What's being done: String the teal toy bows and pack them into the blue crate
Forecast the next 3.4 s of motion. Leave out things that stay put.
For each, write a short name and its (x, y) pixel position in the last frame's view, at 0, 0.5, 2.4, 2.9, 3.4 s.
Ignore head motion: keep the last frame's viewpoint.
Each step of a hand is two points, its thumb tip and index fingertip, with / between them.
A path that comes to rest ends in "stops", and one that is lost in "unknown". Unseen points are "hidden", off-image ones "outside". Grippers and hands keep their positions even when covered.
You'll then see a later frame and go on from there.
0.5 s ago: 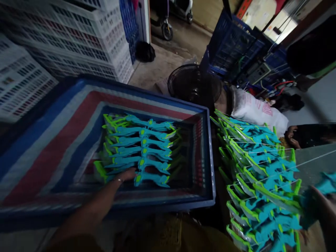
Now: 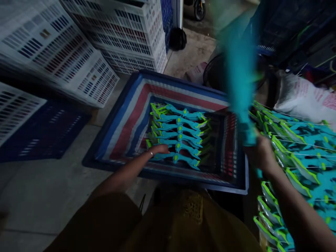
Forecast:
teal and green toy bow: (247, 130) (174, 157) (175, 157) (175, 157) hidden
left hand: (171, 153)/(166, 154) (168, 162)/(169, 158) unknown
right hand: (219, 139)/(222, 135) (182, 157)/(181, 157) unknown

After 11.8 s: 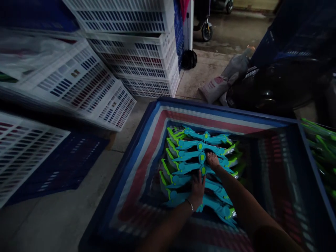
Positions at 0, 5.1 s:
teal and green toy bow: (202, 157) (201, 144)

